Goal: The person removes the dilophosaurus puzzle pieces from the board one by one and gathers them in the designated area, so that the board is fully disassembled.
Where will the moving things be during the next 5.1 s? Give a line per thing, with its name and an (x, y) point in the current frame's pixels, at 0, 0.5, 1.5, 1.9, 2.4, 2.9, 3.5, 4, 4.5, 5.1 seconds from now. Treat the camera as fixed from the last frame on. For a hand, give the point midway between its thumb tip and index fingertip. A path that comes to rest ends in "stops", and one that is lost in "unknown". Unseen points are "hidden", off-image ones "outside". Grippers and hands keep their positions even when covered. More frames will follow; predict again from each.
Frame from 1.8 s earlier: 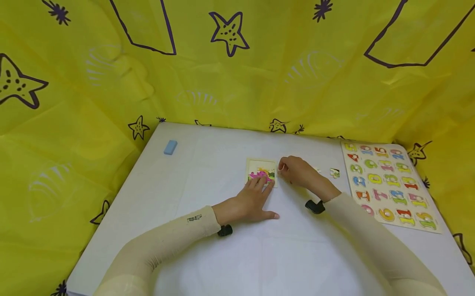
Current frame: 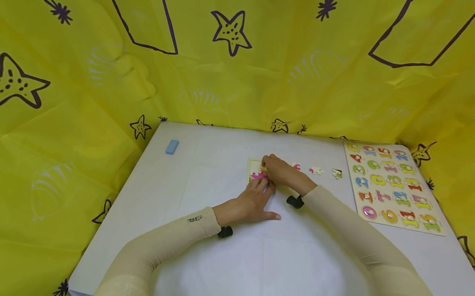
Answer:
pink and yellow puzzle piece: (263, 173) (263, 172) (264, 172) (266, 169) (301, 167) (319, 184) (316, 186) stops
right hand: (267, 171) (267, 170) (269, 167) (271, 164) (306, 163) (324, 178) (320, 181) (318, 180) (296, 175) (278, 175)

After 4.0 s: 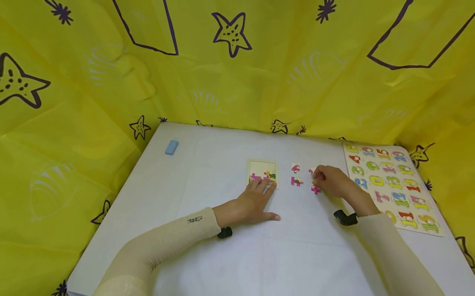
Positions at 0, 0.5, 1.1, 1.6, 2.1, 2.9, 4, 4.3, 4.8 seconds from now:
cream, orange and green puzzle piece: (271, 174) (271, 174) (271, 175) (272, 174) (272, 174) (271, 174) (333, 179) (338, 191) (338, 193)
right hand: (317, 181) (296, 175) (278, 176) (277, 175) (277, 174) (278, 173) (340, 175) (346, 188) (346, 192)

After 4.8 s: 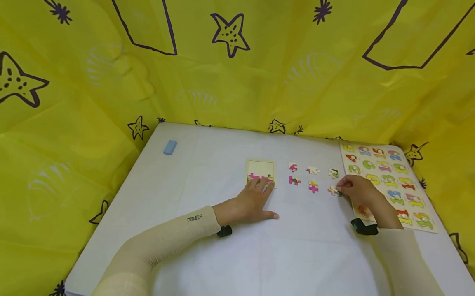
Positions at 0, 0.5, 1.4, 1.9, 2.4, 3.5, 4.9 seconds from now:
pink and green corner puzzle piece: (252, 178) (252, 178) (252, 178) (252, 178) (252, 177) (262, 170) (292, 200)
right hand: (343, 190) (339, 187) (290, 178) (266, 176) (255, 178) (266, 168) (295, 196)

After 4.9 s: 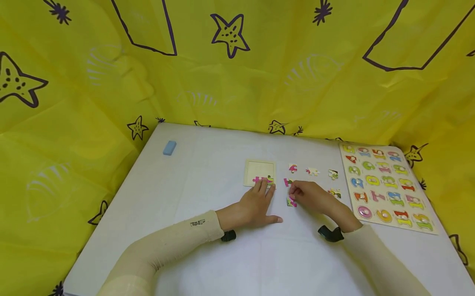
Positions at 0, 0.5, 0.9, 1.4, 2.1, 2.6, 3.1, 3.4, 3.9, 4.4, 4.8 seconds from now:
mostly pink puzzle piece: (260, 179) (260, 179) (260, 179) (260, 179) (258, 179) (258, 179) (258, 179) (258, 179) (262, 174) (294, 186) (309, 205)
right hand: (294, 197) (295, 196) (294, 197) (287, 189) (267, 181) (266, 180) (266, 179) (265, 178) (270, 172) (301, 187) (317, 204)

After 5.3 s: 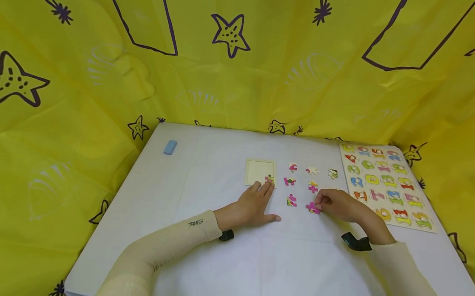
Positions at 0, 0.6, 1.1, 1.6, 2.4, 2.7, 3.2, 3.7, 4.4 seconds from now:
green corner puzzle piece with pink patch: (269, 179) (269, 179) (269, 179) (270, 177) (270, 178) (270, 177) (272, 176) (289, 180) hidden
right hand: (320, 208) (319, 206) (299, 191) (276, 177) (274, 178) (274, 178) (276, 176) (294, 181) unknown

